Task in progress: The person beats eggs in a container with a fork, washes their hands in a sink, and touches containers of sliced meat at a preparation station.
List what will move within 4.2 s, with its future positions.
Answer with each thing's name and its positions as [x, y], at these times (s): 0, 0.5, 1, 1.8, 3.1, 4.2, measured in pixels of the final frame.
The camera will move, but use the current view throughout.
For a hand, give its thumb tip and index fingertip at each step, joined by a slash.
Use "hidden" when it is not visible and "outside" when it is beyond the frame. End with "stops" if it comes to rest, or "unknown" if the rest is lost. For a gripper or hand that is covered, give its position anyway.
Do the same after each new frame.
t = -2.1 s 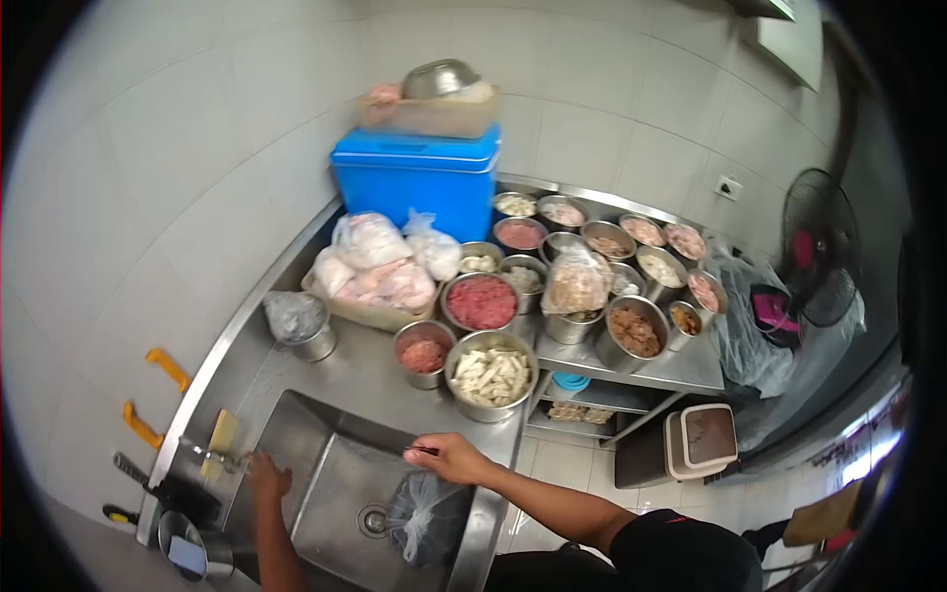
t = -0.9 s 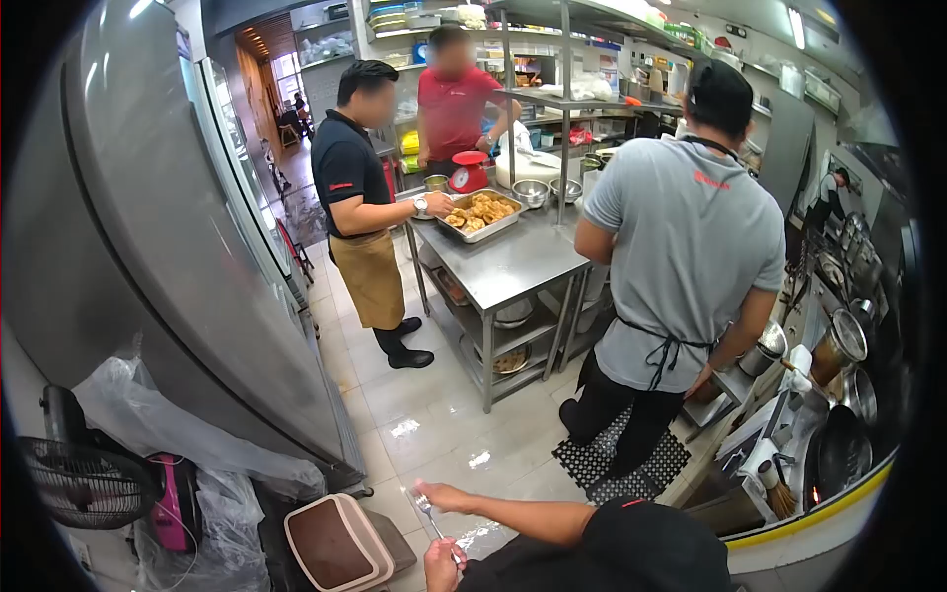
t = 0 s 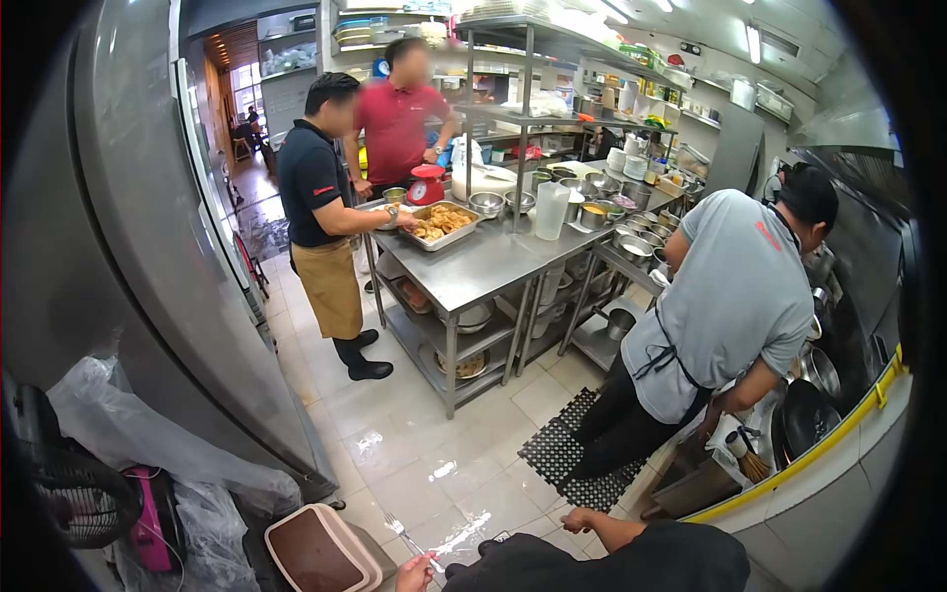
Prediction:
metal fork: [416, 546] [418, 542] [439, 553] [428, 549] hidden [321, 357]
left hand: [425, 558]/[432, 554] [434, 555]/[440, 557] [450, 557]/[459, 563] [452, 558]/[448, 572] [412, 556]/[416, 571] [318, 358]/[327, 371]
right hand: [559, 519]/[564, 532] [563, 523]/[567, 536] [564, 518]/[566, 539] [581, 552]/[585, 557] [546, 495]/[547, 519] [396, 317]/[401, 333]

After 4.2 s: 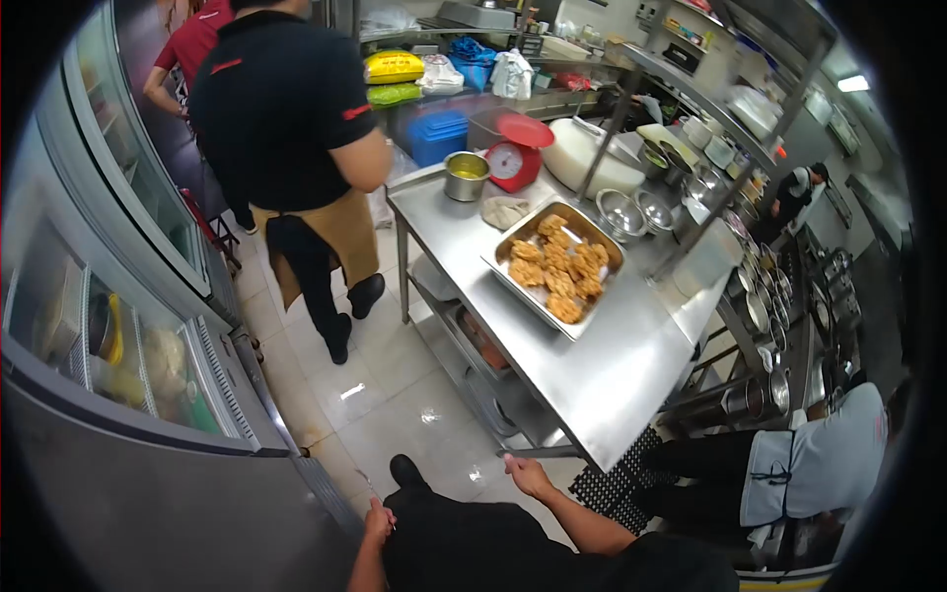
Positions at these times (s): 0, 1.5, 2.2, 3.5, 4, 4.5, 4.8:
metal fork: [373, 491] [297, 220] [294, 188] [492, 111] [532, 100] [555, 100] [561, 101]
left hand: [369, 494]/[391, 516] [293, 231]/[282, 239] [291, 194]/[285, 201] [490, 115]/[488, 118] [532, 103]/[530, 107] [559, 101]/[555, 105] [562, 105]/[557, 109]
right hand: [506, 458]/[510, 472] [327, 170]/[317, 198] [316, 157]/[316, 175] [483, 109]/[485, 116] [525, 98]/[527, 104] [555, 102]/[555, 106] [558, 101]/[556, 104]

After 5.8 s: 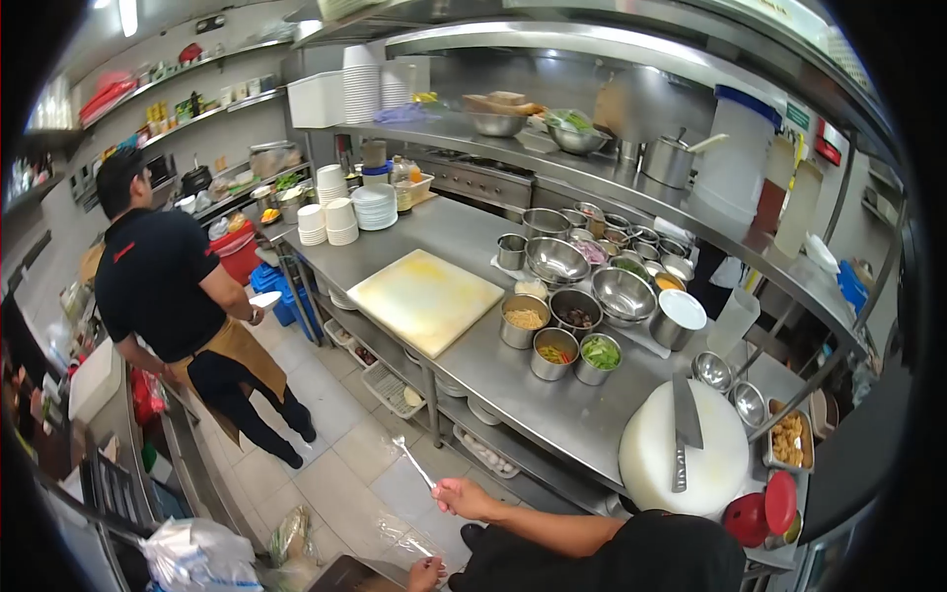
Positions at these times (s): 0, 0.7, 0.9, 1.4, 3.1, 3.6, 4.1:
metal fork: [420, 469] [479, 241] [497, 230] [501, 240] hidden hidden hidden
left hand: [437, 556]/[438, 560] [417, 505]/[410, 512] [411, 479]/[405, 490] [372, 406]/[363, 421] [417, 460]/[425, 461] unknown
right hand: [433, 491]/[434, 501] [473, 249]/[468, 254] [491, 232]/[488, 235] [506, 240]/[501, 240] [499, 505]/[495, 507] unknown

